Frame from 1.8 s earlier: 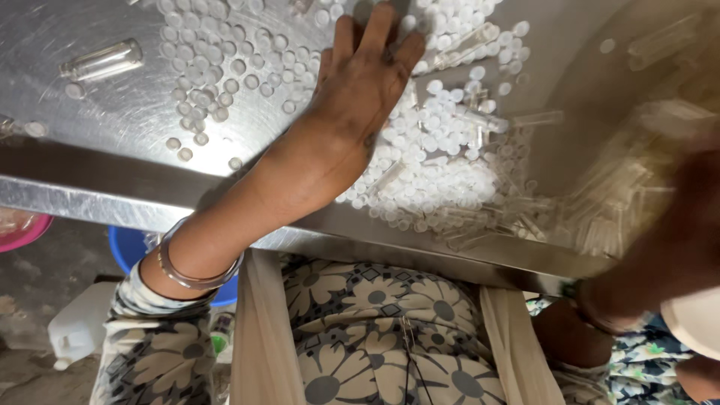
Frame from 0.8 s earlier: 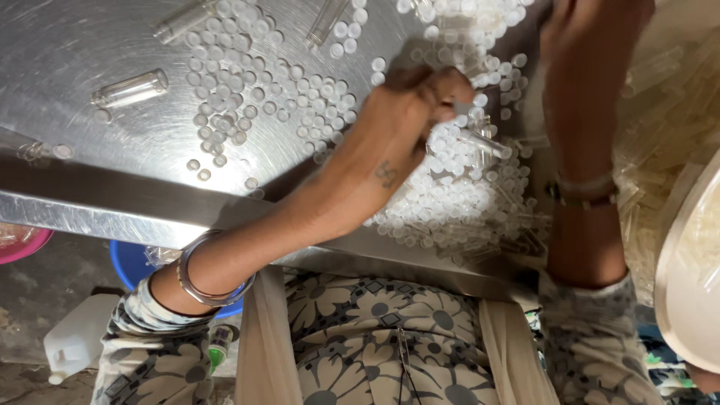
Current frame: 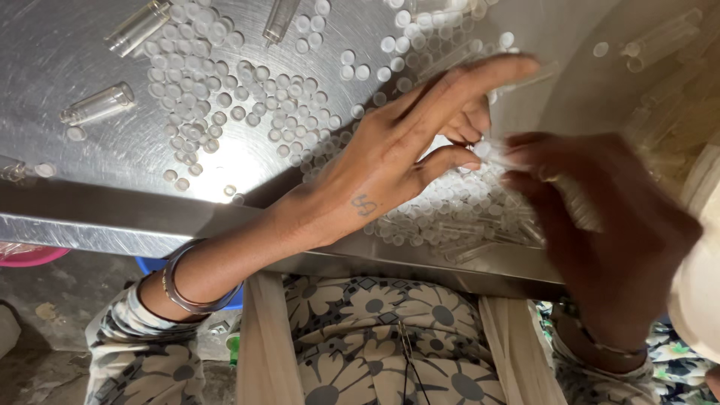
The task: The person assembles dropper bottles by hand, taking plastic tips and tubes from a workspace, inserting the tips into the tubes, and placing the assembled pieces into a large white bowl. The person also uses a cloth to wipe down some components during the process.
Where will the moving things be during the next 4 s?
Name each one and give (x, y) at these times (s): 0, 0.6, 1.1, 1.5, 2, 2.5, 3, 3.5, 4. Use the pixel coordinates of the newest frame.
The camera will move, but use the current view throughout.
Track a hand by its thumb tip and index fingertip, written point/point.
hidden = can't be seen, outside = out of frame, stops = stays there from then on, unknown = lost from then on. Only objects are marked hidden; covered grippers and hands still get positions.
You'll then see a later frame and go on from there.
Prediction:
bunch of clear glass tubes: (506, 155) (566, 141) (491, 136) (538, 146) (514, 197) (496, 162) (469, 87) (581, 113) (483, 165)
handful of white plastic tips: hidden hidden hidden (461, 148) (406, 127) (405, 127) (440, 131) hidden hidden
left hand: (479, 156)/(508, 86) (322, 177)/(379, 105) (385, 145)/(393, 125) (455, 143)/(457, 135) (443, 135)/(444, 115) (441, 132)/(438, 97) (490, 144)/(493, 108) (404, 107)/(421, 79) (422, 114)/(436, 101)
right hand: (519, 164)/(533, 152) (543, 132)/(545, 119) (468, 152)/(497, 112) (503, 145)/(547, 118) (497, 172)/(500, 158) (475, 152)/(481, 143) (478, 70)/(471, 43) (553, 114)/(582, 81) (475, 151)/(457, 140)

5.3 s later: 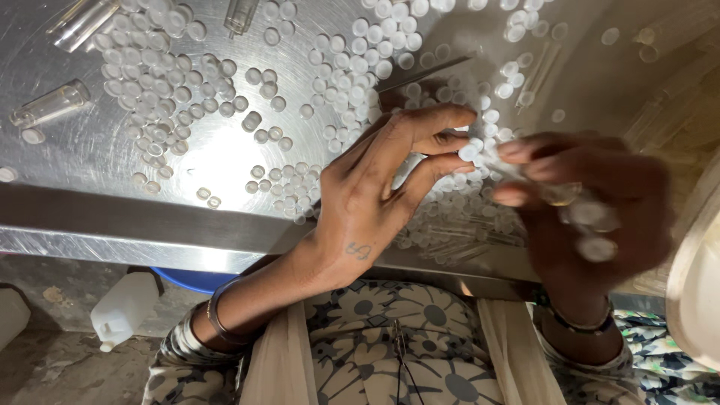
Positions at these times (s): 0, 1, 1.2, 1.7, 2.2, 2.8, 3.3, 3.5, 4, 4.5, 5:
bunch of clear glass tubes: (574, 208) (488, 49) (473, 21) (625, 136) (656, 150) (656, 150) (487, 165) (463, 147) (527, 98) (601, 41) (584, 174)
left hand: (448, 158)/(461, 126) (336, 182)/(371, 122) (350, 150)/(368, 118) (441, 123)/(453, 96) (438, 152)/(467, 143) (453, 135)/(456, 83) (422, 144)/(439, 89) (338, 155)/(392, 80) (335, 155)/(359, 120) (431, 125)/(437, 118) (435, 113)/(435, 92)

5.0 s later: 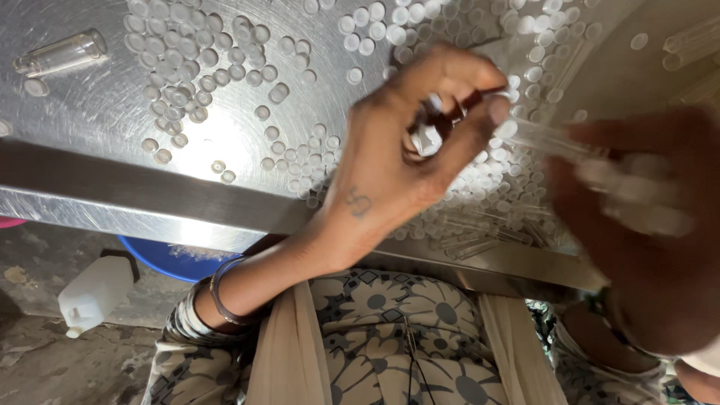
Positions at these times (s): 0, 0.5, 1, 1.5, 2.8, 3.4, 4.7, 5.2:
bunch of clear glass tubes: (630, 189) (513, 130) (596, 117) (694, 102) (692, 156) (533, 133) hidden hidden
handful of white plastic tips: (430, 118) (418, 93) (429, 101) (458, 100) hidden hidden hidden hidden
left hand: (493, 111)/(502, 88) (456, 106)/(484, 63) (482, 106)/(482, 78) (496, 112)/(504, 15) (470, 127)/(530, 109) (436, 77)/(482, 28) (452, 109)/(478, 70) (497, 111)/(532, 78)
right hand: (526, 152)/(554, 134) (477, 101)/(521, 90) (571, 70)/(607, 44) (609, 100)/(644, 71) (601, 141)/(654, 117) (485, 101)/(518, 95) outside (640, 70)/(637, 55)

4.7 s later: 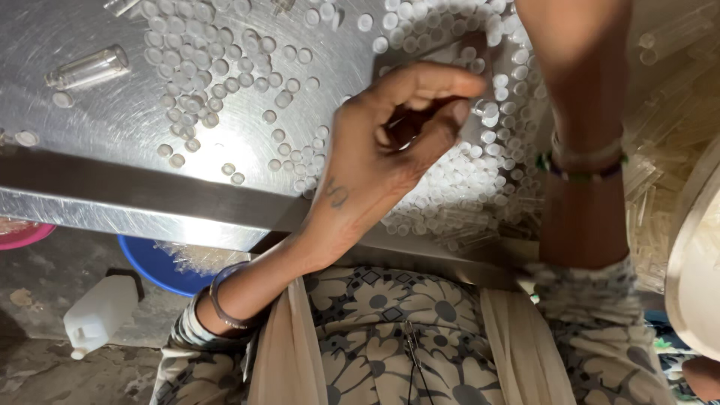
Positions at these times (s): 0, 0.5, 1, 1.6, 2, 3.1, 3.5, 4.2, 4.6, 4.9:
bunch of clear glass tubes: hidden hidden (480, 98) (486, 161) (540, 235) (556, 206) (522, 214) (625, 203) (599, 230) (465, 245)
handful of white plastic tips: hidden hidden hidden hidden hidden hidden hidden hidden (425, 141) (444, 153)
small square metal plate: (450, 70) (450, 70) (450, 70) (471, 133) (496, 119) stops
left hand: (450, 119)/(473, 85) (491, 121)/(522, 92) (423, 227)/(448, 209) (373, 173)/(380, 154) (373, 209)/(406, 176) (501, 184)/(514, 155) (373, 96)/(368, 62) (380, 106)/(392, 103) (461, 155)/(473, 137) (485, 169)/(492, 159)
right hand: outside (621, 85)/(618, 72) (510, 120)/(489, 100) (496, 164)/(494, 154) (563, 239)/(561, 233) (536, 207)/(553, 198) (511, 218)/(532, 197) (565, 207)/(591, 188) (597, 233)/(586, 227) (465, 249)/(467, 222)

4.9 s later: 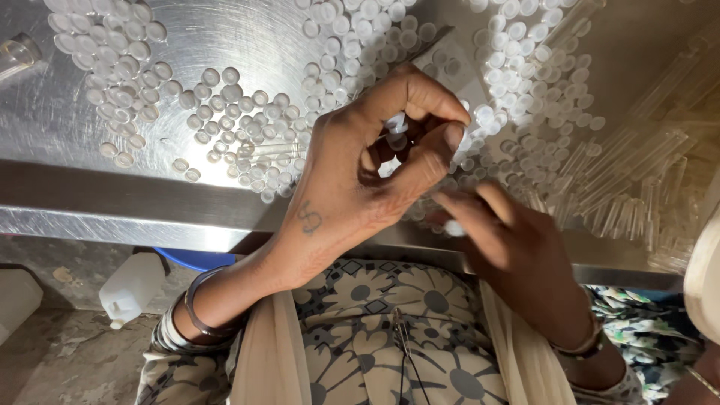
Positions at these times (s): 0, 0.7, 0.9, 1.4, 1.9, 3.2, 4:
bunch of clear glass tubes: (452, 225) (488, 211) (499, 207) (527, 196) (444, 128) (599, 149) (480, 142)
left hand: (447, 143)/(454, 129) (443, 153)/(456, 134) (446, 152)/(458, 134) (454, 165)/(465, 126) (385, 118)/(417, 85) (431, 119)/(442, 104) (337, 72)/(341, 2)
right hand: (455, 229)/(452, 200) (548, 222)/(546, 192) (554, 228)/(563, 200) (523, 203)/(544, 169) (455, 171)/(450, 139) (542, 130)/(569, 113) (462, 109)/(443, 108)

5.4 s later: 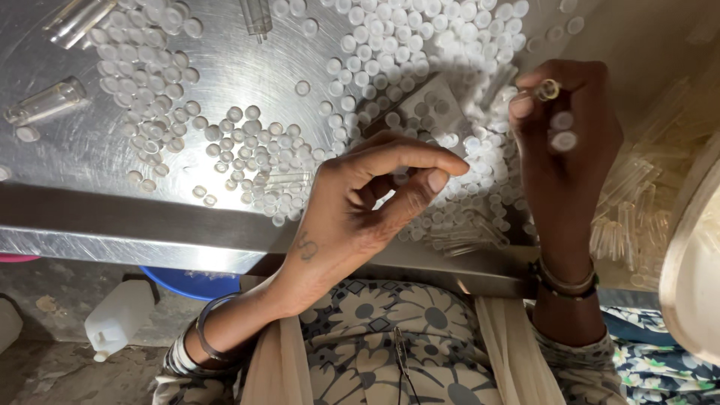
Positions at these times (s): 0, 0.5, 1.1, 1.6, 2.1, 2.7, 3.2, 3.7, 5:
bunch of clear glass tubes: (554, 115) (570, 232) (506, 199) (511, 146) (623, 157) (486, 227) (676, 192) (599, 136) hidden
left hand: (431, 189)/(449, 173) (431, 173)/(442, 144) (397, 159)/(397, 86) (433, 193)/(439, 107) (397, 114)/(418, 62) (350, 105)/(379, 73) (445, 129)/(448, 141) (423, 172)/(432, 195) (350, 111)/(363, 57)
right hand: (517, 100)/(525, 82) (506, 184)/(533, 175) (445, 166)/(455, 157) (521, 125)/(492, 103) (555, 146)/(588, 129) (444, 179)/(452, 173) (574, 142)/(601, 144) (548, 126)/(577, 98) (552, 156)/(596, 138)

